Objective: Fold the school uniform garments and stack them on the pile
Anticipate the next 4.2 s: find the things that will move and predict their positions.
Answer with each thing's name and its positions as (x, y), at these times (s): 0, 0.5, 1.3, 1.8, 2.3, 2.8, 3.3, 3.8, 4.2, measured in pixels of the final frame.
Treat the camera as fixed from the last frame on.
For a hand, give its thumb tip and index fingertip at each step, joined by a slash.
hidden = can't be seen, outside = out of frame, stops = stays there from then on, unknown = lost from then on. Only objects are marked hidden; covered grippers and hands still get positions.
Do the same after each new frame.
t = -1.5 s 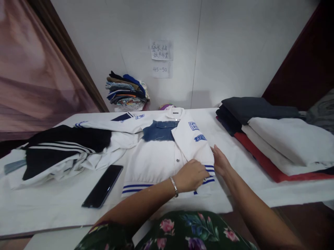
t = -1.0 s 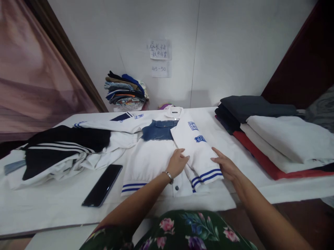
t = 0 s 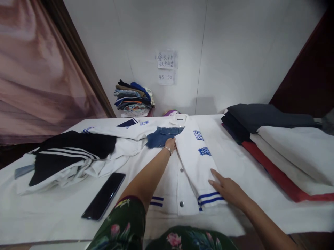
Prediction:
left hand: (177, 137)/(176, 137) (175, 135)/(174, 136) (174, 139)/(171, 138) (173, 142)/(171, 139) (184, 146)/(180, 141) stops
right hand: (211, 181)/(212, 170) (210, 184)/(210, 174) (206, 194)/(204, 182) (209, 191)/(204, 180) unknown

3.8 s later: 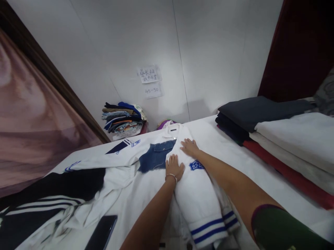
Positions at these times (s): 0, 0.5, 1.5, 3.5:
white jacket with blue stripes and denim panel: (174, 174) (175, 180) (168, 191) (158, 186)
left hand: (181, 164)/(177, 156) (182, 163)/(177, 155) (204, 230)/(205, 201) unknown
right hand: (181, 148)/(182, 142) (209, 175)/(210, 165) (213, 209)/(211, 203) (223, 144)/(220, 145)

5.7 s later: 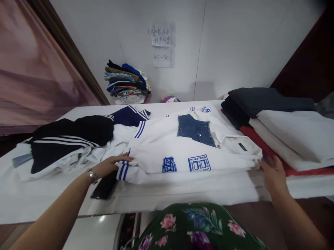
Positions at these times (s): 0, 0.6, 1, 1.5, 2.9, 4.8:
left hand: (117, 169)/(132, 162) (154, 164)/(155, 156) (150, 175)/(151, 163) (143, 174)/(147, 165) (150, 151)/(148, 149) (155, 132)/(152, 132)
right hand: (256, 159)/(265, 153) (214, 163)/(212, 154) (225, 167)/(222, 158) (242, 168)/(237, 160) (216, 143)/(213, 140) (216, 143)/(214, 140)

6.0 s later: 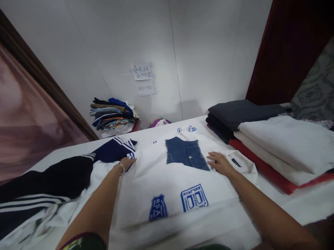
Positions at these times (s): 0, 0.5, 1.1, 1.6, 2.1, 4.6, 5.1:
white jacket with blue stripes and denim panel: (176, 174) (175, 174) (176, 173) (175, 173) (177, 172) (177, 187) (176, 188)
left hand: (136, 157)/(133, 157) (128, 160)/(122, 160) unknown
right hand: (208, 162)/(206, 158) (208, 162)/(206, 158) (199, 139)/(198, 138) (184, 125)/(186, 126) (202, 139)/(201, 136) unknown

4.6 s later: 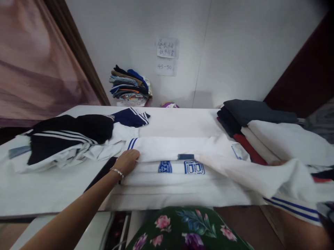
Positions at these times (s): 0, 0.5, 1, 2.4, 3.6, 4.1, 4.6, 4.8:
white jacket with blue stripes and denim panel: (180, 157) (181, 156) (178, 157) (180, 158) (189, 159) (181, 156) (177, 155) (178, 156)
left hand: (134, 160)/(138, 161) (135, 161)/(141, 156) (138, 151)/(140, 147) (151, 148)/(148, 141) (213, 177)/(215, 155) unknown

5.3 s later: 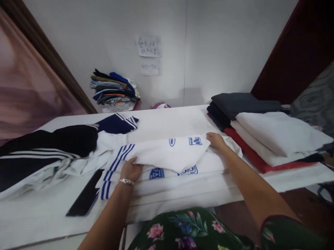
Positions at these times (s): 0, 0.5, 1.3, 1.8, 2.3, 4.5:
white jacket with blue stripes and denim panel: (170, 158) (172, 159) (172, 159) (170, 157) (171, 156) (164, 145)
left hand: (138, 156)/(138, 149) (129, 157)/(130, 152) (128, 156)/(125, 153) (146, 149)/(144, 144) (147, 152)/(145, 149) (141, 149)/(137, 142)
right hand: (208, 138)/(206, 135) (182, 157)/(180, 150) (191, 152)/(190, 145) (193, 141)/(194, 135) (204, 140)/(206, 135) (175, 148)/(175, 140)

